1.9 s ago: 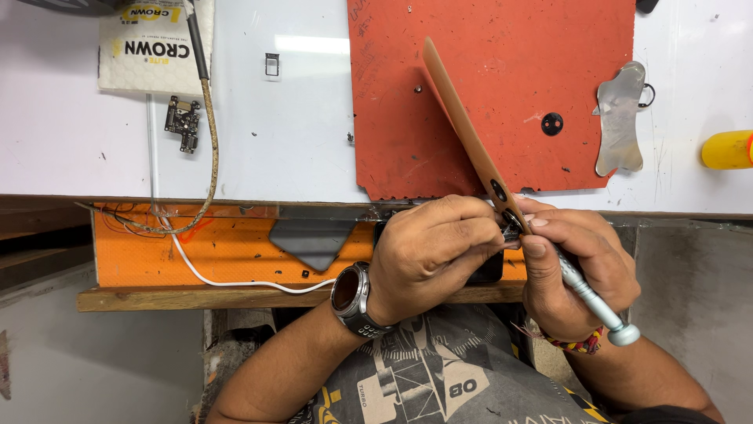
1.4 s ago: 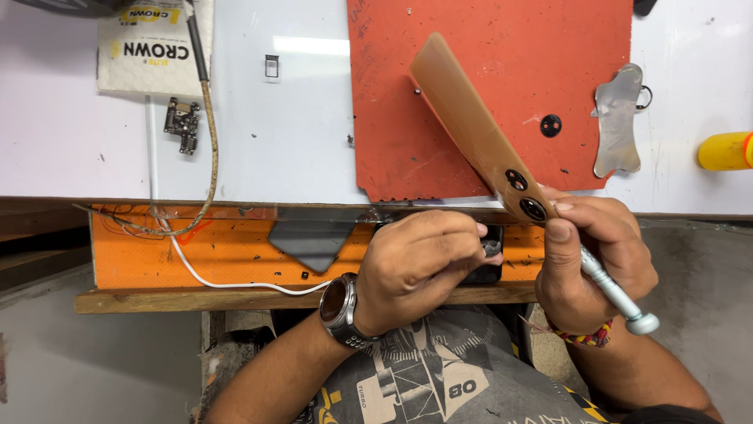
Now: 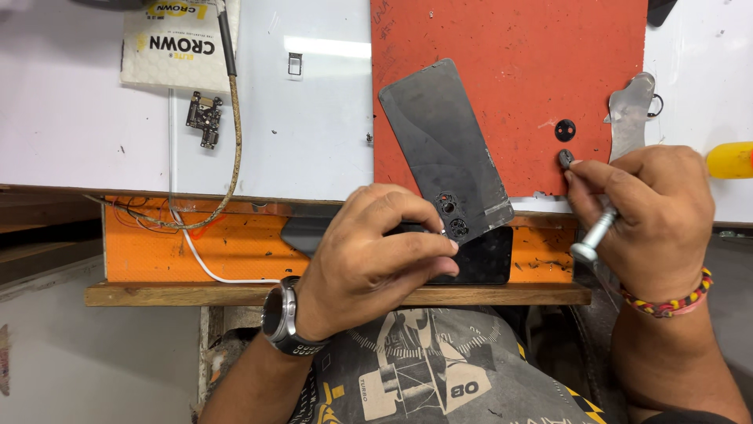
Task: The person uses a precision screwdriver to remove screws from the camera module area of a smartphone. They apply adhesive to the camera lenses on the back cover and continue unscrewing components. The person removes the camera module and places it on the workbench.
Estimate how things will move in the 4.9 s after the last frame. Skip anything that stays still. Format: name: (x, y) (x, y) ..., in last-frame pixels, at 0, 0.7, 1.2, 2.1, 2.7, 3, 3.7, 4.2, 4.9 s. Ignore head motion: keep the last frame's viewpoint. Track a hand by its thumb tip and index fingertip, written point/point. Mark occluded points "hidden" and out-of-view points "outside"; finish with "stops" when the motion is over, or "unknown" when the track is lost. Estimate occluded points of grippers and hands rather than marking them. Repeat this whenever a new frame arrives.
cracked gold phone back cover: (445, 151) (445, 150) (505, 115) (565, 97) (394, 170) (320, 149) (331, 141) (302, 149) (310, 139)
silver precision screwdriver: (602, 225) (534, 288) (605, 249) (700, 249) (558, 253) (589, 231) (468, 262) (514, 257) (515, 260)
round black camera lens cover: (566, 159) (543, 190) stops
thin metal camera ring: hidden hidden hidden hidden hidden hidden hidden (461, 255) (471, 267)
left hand: (450, 274)/(446, 253) (444, 249)/(454, 217) (461, 245)/(461, 218) (387, 209)/(380, 201) (402, 222)/(405, 214) (334, 191)/(315, 150) (346, 184)/(314, 130) (301, 176)/(251, 137) (468, 288)/(472, 248)
right hand: (575, 175)/(587, 171) (491, 257)/(503, 232) (557, 189)/(571, 181) (647, 184)/(647, 184) (510, 254)/(504, 259) (562, 234)/(548, 225) (459, 266)/(455, 241) (480, 262)/(465, 264) (487, 271)/(468, 272)

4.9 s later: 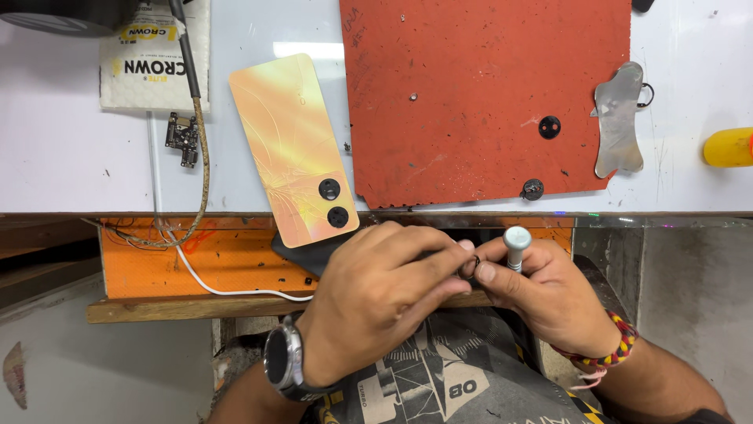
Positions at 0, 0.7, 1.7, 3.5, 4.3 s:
silver precision screwdriver: (515, 257) (563, 214) (538, 180) hidden (547, 176)
round black camera lens cover: (532, 188) (529, 189) (508, 163) stops
thin metal camera ring: (468, 266) (469, 189) (472, 187) stops
left hand: (462, 290)/(464, 249) (474, 212)/(470, 174) (472, 209)/(471, 174) (478, 204)/(474, 172) (477, 202)/(473, 176)
right hand: (487, 269)/(469, 271) (541, 212)/(543, 180) (531, 180)/(529, 147) (540, 54)/(550, 22) (521, 181)/(517, 154)

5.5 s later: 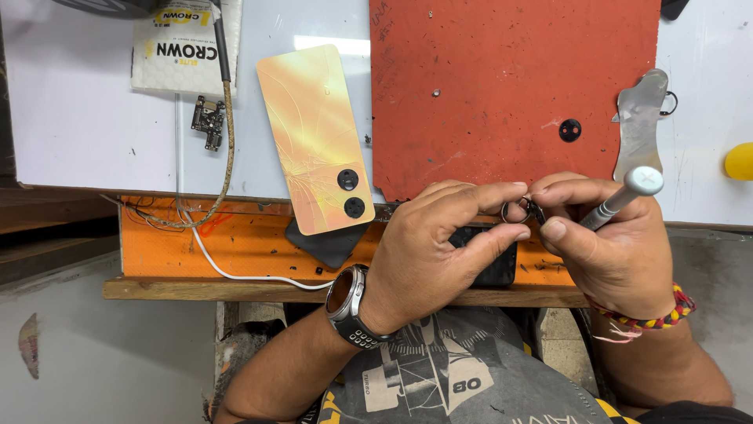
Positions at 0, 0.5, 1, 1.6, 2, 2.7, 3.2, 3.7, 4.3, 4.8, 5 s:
silver precision screwdriver: (609, 207) (612, 183) (589, 191) (581, 230) (589, 294) (562, 297) (587, 313) (561, 302) (590, 320) (577, 315) (565, 307)
round black camera lens cover: (534, 210) (559, 205) (549, 217) (524, 247) (520, 247) (519, 257) (520, 261) (519, 267) stops
thin metal camera ring: (514, 211) (502, 203) (492, 194) (481, 184) stops
left hand: (522, 238)/(518, 191) (512, 222)/(510, 181) (527, 243)/(532, 193) (518, 278)/(523, 240) (512, 278)/(515, 233) (511, 280)/(523, 240) (504, 277)/(517, 237) (510, 288)/(519, 256) (501, 285)/(519, 245) (506, 285)/(515, 256) (511, 288)/(519, 259)
right hand: (555, 227)/(549, 205) (590, 213)/(571, 200) (581, 219)/(553, 212) (537, 245)/(531, 233) (526, 251)/(539, 233) (517, 261)/(539, 247) (529, 258)/(552, 244) (515, 269)/(538, 250) (528, 273)/(551, 260) (520, 270)/(536, 254) (517, 269)/(539, 252)

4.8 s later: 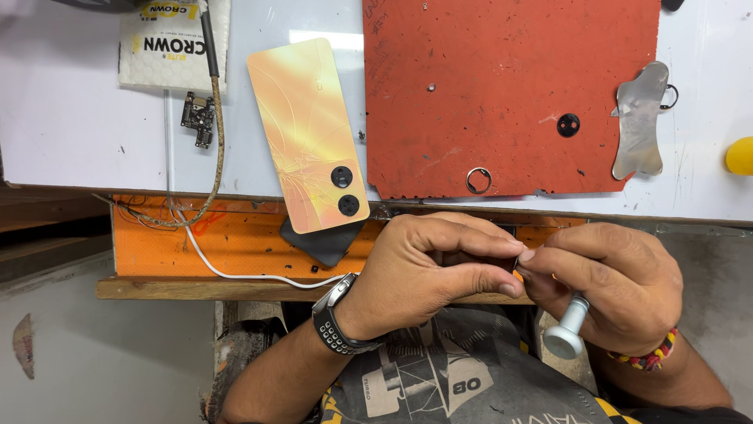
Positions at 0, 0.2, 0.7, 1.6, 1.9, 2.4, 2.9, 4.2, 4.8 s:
silver precision screwdriver: (575, 312) (563, 304) (577, 263) (636, 234) (603, 234) (583, 242) (561, 253) (585, 223) (628, 203)
round black camera lens cover: (516, 264) (515, 266) (509, 249) hidden hidden (510, 179) (510, 179) (519, 179) (519, 181)
left hand: (504, 282)/(513, 253) (508, 285)/(517, 256) (499, 266)/(511, 227) (513, 185)/(526, 168) (527, 194)/(514, 161) (487, 190)/(503, 170) (488, 194)/(499, 174) (507, 192)/(502, 174) (506, 196)/(501, 174)
right hand: (518, 267)/(534, 251) (515, 266)/(537, 249) (537, 238)/(558, 230) (590, 210)/(620, 216) (560, 211)/(584, 219) (540, 224)/(566, 231) (518, 230)/(542, 234) (534, 206)/(556, 207) (562, 188)/(589, 186)

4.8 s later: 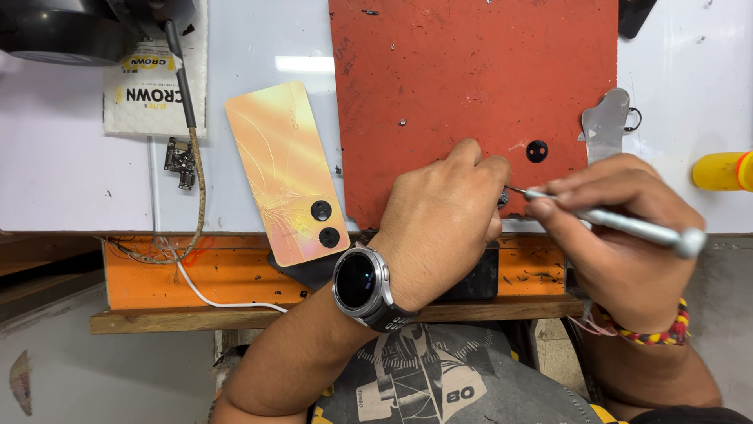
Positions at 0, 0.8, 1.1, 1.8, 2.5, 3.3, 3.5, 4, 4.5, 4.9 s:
silver precision screwdriver: (605, 218) (563, 261) (554, 262) (599, 265) (550, 248) (542, 229) (540, 232) (536, 235) (538, 226) (542, 228)
round black camera lens cover: (501, 198) (495, 198) (495, 198) (495, 194) (506, 153) (499, 179) (502, 179) (498, 181) (502, 186) (511, 193)
left hand: (489, 213)/(483, 192) (476, 202)/(487, 192) (476, 204)/(486, 191) (476, 197)/(485, 186) (486, 194)/(500, 147) (489, 185)/(494, 164) (490, 188)/(498, 163) (495, 189)/(498, 165) (497, 197)/(505, 169) (504, 203)/(511, 176)
right hand: (542, 204)/(567, 202) (517, 237)/(547, 250) (510, 237)/(536, 249) (554, 225)/(565, 217) (507, 205)/(514, 189) (509, 185)/(517, 169) (508, 185)/(518, 176) (508, 194)/(512, 174) (512, 190)/(522, 185) (516, 196)/(526, 193)

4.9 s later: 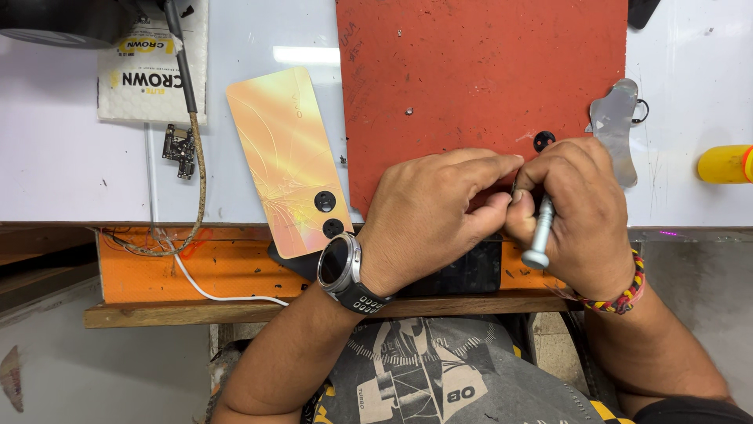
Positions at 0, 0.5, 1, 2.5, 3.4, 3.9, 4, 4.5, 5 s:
cracked gold phone back cover: (288, 161) (288, 161) (288, 161) (288, 161) (288, 161) (288, 161) (288, 161) (294, 161) (386, 175)
silver precision screwdriver: (545, 221) (561, 229) (567, 227) (557, 296) (572, 283) (591, 249) (598, 227) (593, 213) (647, 271)
round black camera lens cover: (514, 186) (517, 189) (525, 182) (505, 212) (505, 222) (522, 199) (538, 187) (543, 173) (543, 173)
thin metal camera ring: hidden hidden hidden (502, 214) (505, 221) (522, 199) (538, 187) (543, 174) (543, 174)
left hand: (508, 196)/(515, 169) (507, 200)/(517, 178) (471, 164)/(496, 139) (485, 218)/(496, 200) (482, 240)/(494, 223) (448, 263)/(456, 238) (409, 273)/(420, 246) (315, 249)/(323, 218) (455, 248)/(454, 222)
right hand: (518, 190)/(528, 187) (521, 197)/(534, 195) (529, 181)/(543, 182) (505, 227)/(515, 221) (501, 236)/(521, 211) (538, 210)/(538, 190) (548, 191)/(549, 170) (559, 172)/(571, 144) (731, 283)/(616, 260)

